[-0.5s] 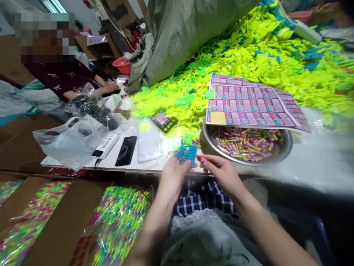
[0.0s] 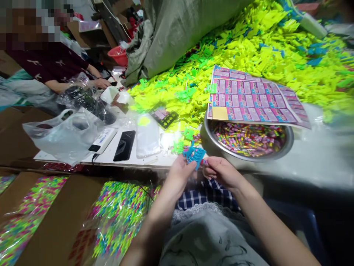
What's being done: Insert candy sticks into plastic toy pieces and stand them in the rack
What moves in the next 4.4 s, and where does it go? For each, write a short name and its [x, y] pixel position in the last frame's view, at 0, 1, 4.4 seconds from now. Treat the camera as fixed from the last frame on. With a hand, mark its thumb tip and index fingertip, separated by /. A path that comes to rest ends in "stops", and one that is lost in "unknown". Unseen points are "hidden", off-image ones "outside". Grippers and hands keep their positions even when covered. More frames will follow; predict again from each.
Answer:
blue plastic toy piece: [194, 155] [194, 156] [165, 144]
left hand: [199, 161]/[196, 156] [200, 161]/[196, 157] [124, 145]/[130, 147]
right hand: [208, 159]/[207, 171] [204, 164]/[201, 170] [257, 142]/[252, 137]

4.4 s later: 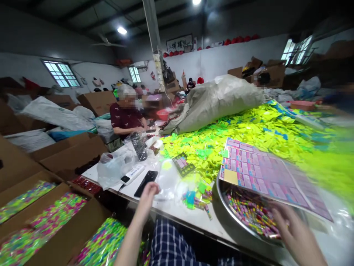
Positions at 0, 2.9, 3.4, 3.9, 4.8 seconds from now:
black perforated rack: [184, 165] hidden hidden [206, 219] [213, 232]
yellow toy piece with candy stick: hidden hidden hidden [229, 212] [206, 217]
right hand: [266, 215]/[263, 209] [199, 186]/[198, 185] [211, 187]/[206, 183] [222, 224]/[218, 221] [213, 218]/[218, 223]

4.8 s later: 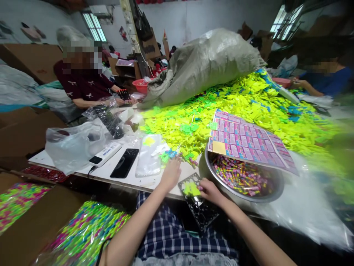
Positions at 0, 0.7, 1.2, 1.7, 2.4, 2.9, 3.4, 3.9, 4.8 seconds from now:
black perforated rack: [199, 201] [181, 189] [179, 189] stops
yellow toy piece with candy stick: [191, 189] [222, 190] [210, 175] [202, 165] [198, 165] [196, 166] [196, 167] hidden hidden
green toy piece with candy stick: hidden hidden hidden hidden hidden hidden hidden [179, 156] [185, 170]
left hand: [180, 170]/[182, 161] [180, 195]/[178, 181] [179, 197]/[174, 183] [179, 196]/[175, 182] [179, 195]/[175, 180] [184, 167]/[189, 163] [192, 164]/[192, 163] [178, 166]/[184, 166] [189, 173]/[190, 171]
right hand: [199, 189]/[204, 192] [211, 191]/[210, 193] unknown

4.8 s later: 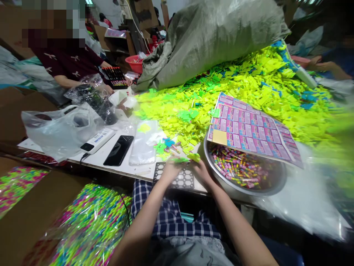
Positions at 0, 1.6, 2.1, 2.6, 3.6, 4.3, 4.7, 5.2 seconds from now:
blue plastic toy piece: [169, 143] [169, 143] [169, 143] [165, 131] [174, 154] [179, 155] [180, 155] [180, 158]
green toy piece with candy stick: [181, 160] [185, 157] [189, 157] stops
left hand: [186, 164]/[186, 161] [181, 160]/[185, 158] [178, 151]/[179, 147] [159, 139]/[161, 140] [179, 161]/[179, 162] [178, 163]/[180, 163] [177, 165]/[179, 164] [171, 161]/[175, 158]

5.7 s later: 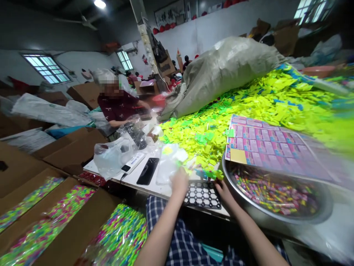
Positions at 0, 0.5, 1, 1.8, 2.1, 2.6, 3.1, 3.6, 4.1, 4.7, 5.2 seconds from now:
green toy piece with candy stick: [179, 166] [176, 165] [189, 173] [192, 173] [191, 173] [196, 174] stops
yellow toy piece with candy stick: hidden hidden hidden hidden hidden hidden hidden [162, 185] [221, 215] [236, 200] [220, 195]
yellow toy piece with candy stick: hidden hidden hidden hidden hidden hidden hidden hidden hidden [194, 222] [177, 193]
left hand: [188, 173]/[185, 172] [186, 175]/[185, 173] [196, 182]/[195, 180] [195, 183]/[194, 182] [194, 184]/[194, 184] [185, 174]/[187, 167] [194, 166]/[193, 167] [159, 164]/[164, 161] unknown

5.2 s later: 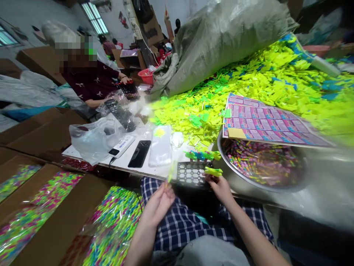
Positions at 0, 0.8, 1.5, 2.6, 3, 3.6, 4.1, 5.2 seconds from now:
black perforated rack: [195, 174] [197, 170] [200, 166] stops
yellow toy piece with candy stick: [213, 172] [207, 168] [190, 159] [189, 157] [189, 156] [188, 156] [187, 156] [189, 153]
yellow toy piece with candy stick: [171, 173] [170, 156] [178, 157] [174, 160] [176, 159] [175, 156] [178, 157] [179, 155]
left hand: [167, 182]/[169, 180] [174, 159]/[173, 158] [179, 164]/[181, 164] [178, 163]/[178, 161] [180, 163]/[180, 161] [182, 162]/[180, 163] [183, 162]/[181, 164] [181, 161]/[180, 161]
right hand: [206, 176]/[205, 173] [203, 173]/[201, 171] [188, 162]/[189, 164] [187, 161]/[190, 162] [188, 161]/[189, 162] [188, 162]/[189, 164] [188, 162]/[188, 163] [189, 161]/[187, 161]

